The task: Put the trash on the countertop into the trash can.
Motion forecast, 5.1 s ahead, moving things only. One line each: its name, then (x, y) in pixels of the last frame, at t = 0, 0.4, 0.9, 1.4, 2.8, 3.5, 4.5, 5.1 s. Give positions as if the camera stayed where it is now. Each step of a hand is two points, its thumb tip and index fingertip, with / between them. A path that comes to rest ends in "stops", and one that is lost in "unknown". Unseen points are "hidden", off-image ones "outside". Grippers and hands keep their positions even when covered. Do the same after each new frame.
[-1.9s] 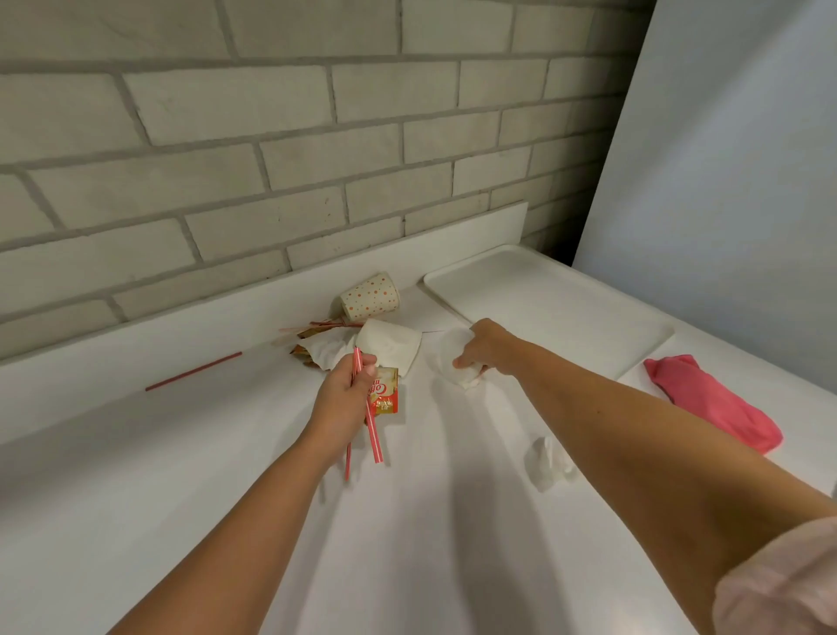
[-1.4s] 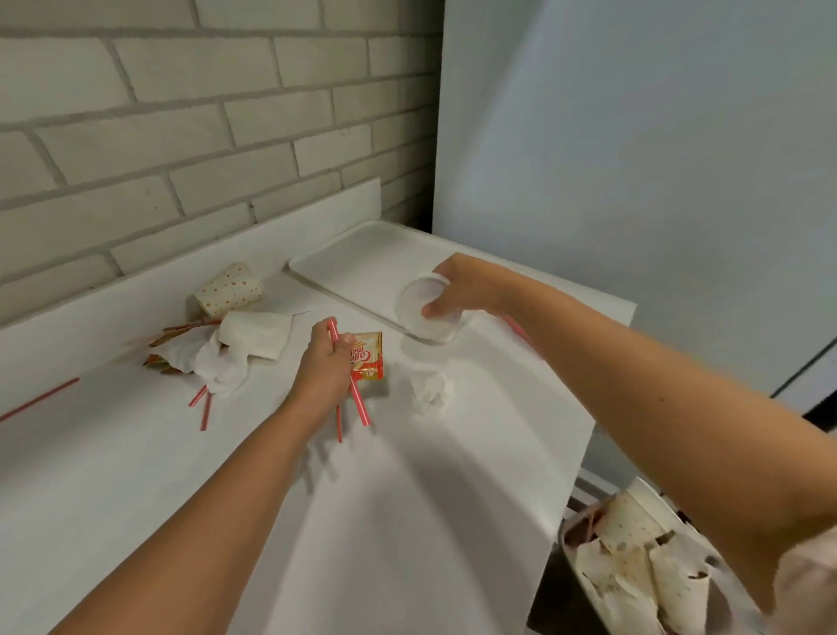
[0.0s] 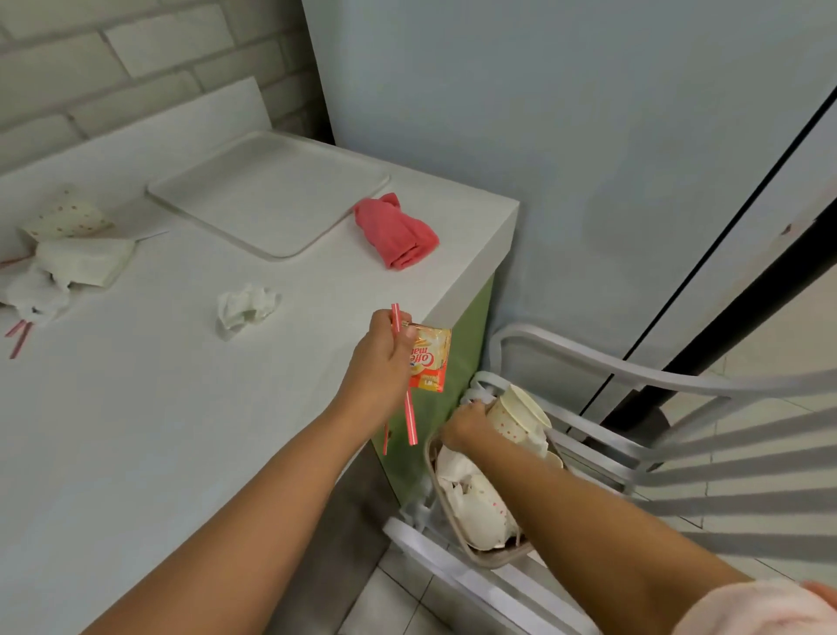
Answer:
orange creamer sachet: (428, 357) (492, 362) (519, 439) (482, 531) stops
red striped straws: (405, 382) (458, 382) (463, 398) (454, 437) hidden hidden hidden hidden
small crumpled tissue: (246, 308) (246, 308) (246, 308) (246, 308) (246, 308) (246, 308) (207, 317) (160, 317)
crumpled white napkin: (34, 291) (34, 291) (34, 291) (34, 291) (34, 291) (34, 291) (46, 296) (78, 289)
left hand: (405, 315)/(408, 314) (472, 330)/(476, 331) (469, 383)/(486, 401) (464, 396)/(480, 412) (494, 403)/(499, 406) (380, 294)/(393, 287) (62, 295)/(45, 269) (13, 297)/(17, 286)
right hand: (446, 427)/(459, 415) (492, 305)/(472, 343) (516, 436)/(511, 429) (505, 524)/(492, 512) (537, 521)/(526, 497) (383, 386)/(407, 396) (223, 311)/(215, 305) (177, 310)/(169, 307)

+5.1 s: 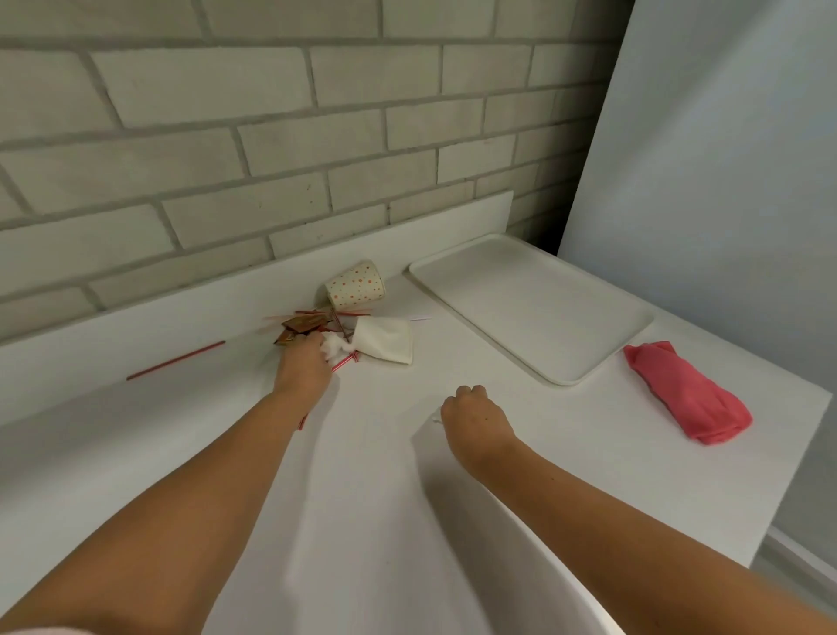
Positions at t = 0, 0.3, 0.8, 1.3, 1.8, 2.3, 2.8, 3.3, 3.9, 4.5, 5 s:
small crumpled tissue: (442, 418) (426, 404) (299, 353) hidden hidden hidden hidden hidden hidden hidden hidden
crumpled white napkin: (333, 346) (286, 334) (272, 372) (163, 368) (182, 359) (212, 380) (216, 394) (351, 427) (624, 465) outside outside
single red straw: (177, 360) (177, 360) (177, 360) (177, 360) (192, 352) (191, 425) (216, 436) (376, 436) (644, 474) hidden hidden
pair of red straws: (330, 373) (330, 373) (330, 373) (330, 373) (313, 391) (265, 429) (273, 428) (373, 428) (645, 469) outside hidden
left hand: (318, 356)/(318, 343) (267, 308)/(264, 322) (292, 334)/(307, 359) (172, 371)/(183, 377) (177, 365)/(171, 360) (203, 387)/(199, 393) (217, 401)/(219, 394) (368, 387)/(376, 409) (609, 415)/(614, 421) outside outside
right hand: (468, 420)/(450, 408) (450, 403)/(441, 413) (288, 360)/(295, 354) (256, 381)/(248, 388) (334, 374)/(321, 380) (304, 409)/(291, 406) (309, 434)/(297, 428) (376, 411)/(371, 408) (627, 440)/(612, 443) outside outside

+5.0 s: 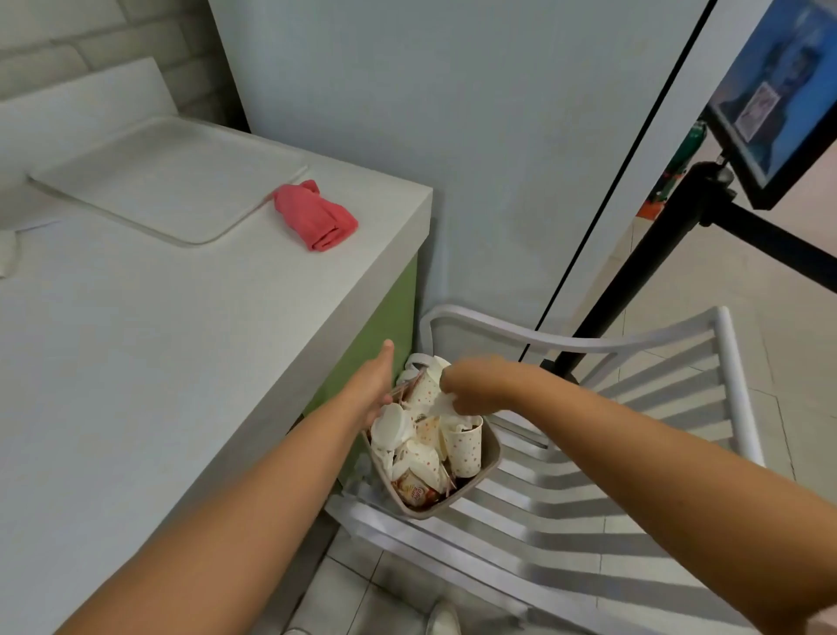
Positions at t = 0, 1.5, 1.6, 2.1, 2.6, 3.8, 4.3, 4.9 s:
crumpled white napkin: (447, 403) (454, 470) stops
left hand: (390, 339)/(385, 371) (334, 308)/(351, 321) (310, 290)/(328, 298) (58, 279)/(66, 274) outside outside outside outside
right hand: (460, 392)/(464, 397) (389, 344)/(399, 343) (364, 321)/(373, 317) (124, 280)/(123, 272) outside outside outside outside

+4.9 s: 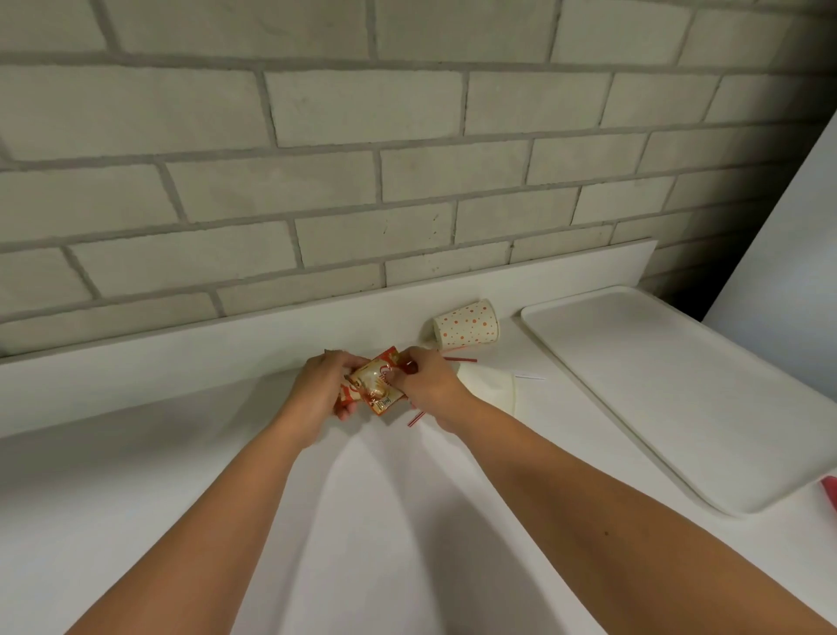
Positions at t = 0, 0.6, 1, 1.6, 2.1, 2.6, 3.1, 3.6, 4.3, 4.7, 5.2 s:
orange and gold sachets: (356, 386) (354, 378) (348, 369) (329, 368) (366, 376) (530, 429) outside outside outside outside outside
orange creamer sachet: (381, 380) hidden hidden hidden hidden hidden outside outside outside stops
single red straw: (420, 415) (414, 407) (384, 418) (383, 396) (410, 432) (616, 456) outside outside outside outside hidden
left hand: (347, 356)/(369, 367) (339, 368)/(341, 375) (331, 359)/(334, 364) (310, 360)/(312, 364) (349, 368)/(348, 371) (514, 414)/(513, 419) outside outside outside outside outside
right hand: (386, 370)/(389, 367) (425, 422)/(414, 398) (418, 396)/(405, 397) (426, 423)/(412, 402) (450, 451)/(437, 431) (596, 469)/(589, 486) outside outside outside unknown

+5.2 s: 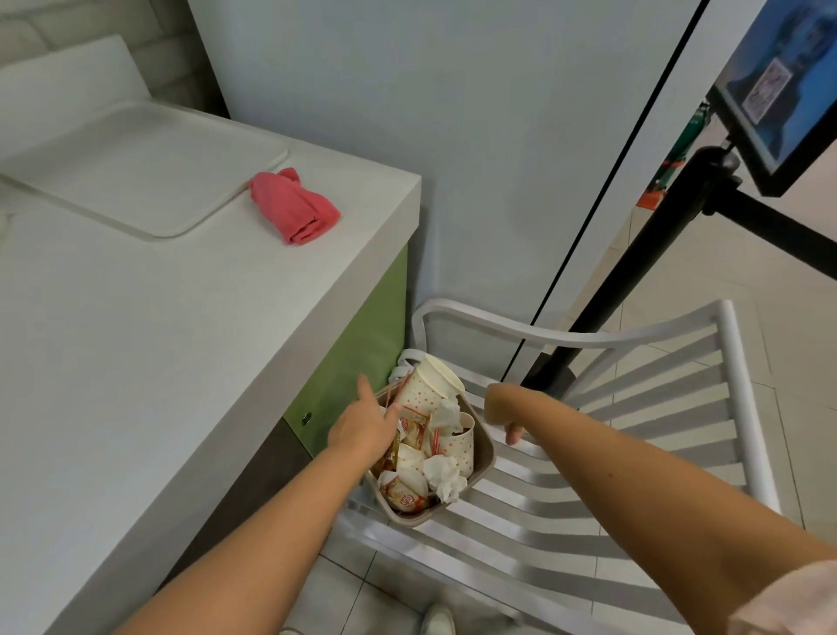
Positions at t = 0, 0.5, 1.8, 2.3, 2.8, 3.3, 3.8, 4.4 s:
left hand: (395, 400)/(356, 368) (353, 287)/(356, 286) outside outside outside outside outside outside
right hand: (489, 420)/(495, 403) (403, 317)/(412, 325) outside/(15, 219) outside outside outside outside outside

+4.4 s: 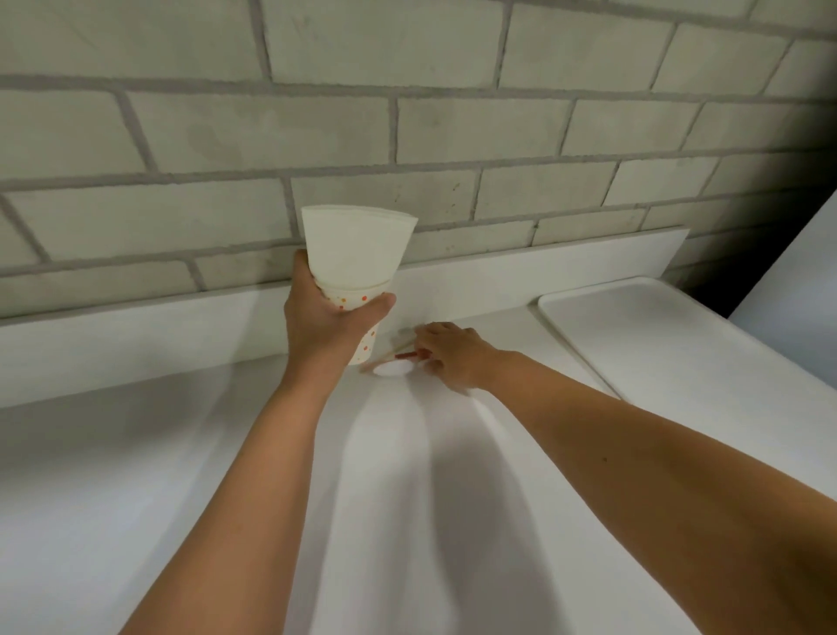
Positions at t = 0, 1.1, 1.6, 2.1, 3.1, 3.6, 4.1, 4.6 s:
polka dot paper cup: (353, 318) (453, 335) outside hidden hidden hidden hidden hidden
flattened white paper cup: (357, 246) (465, 246) outside hidden hidden hidden hidden hidden
plastic spoon, red straw and wooden stirrer: (408, 359) (495, 390) (767, 577) hidden outside hidden hidden hidden
left hand: (394, 297)/(343, 263) (478, 308)/(423, 249) (698, 445)/(660, 375) outside unknown
right hand: (430, 358)/(420, 350) (522, 418)/(511, 401) (741, 568)/(733, 585) unknown

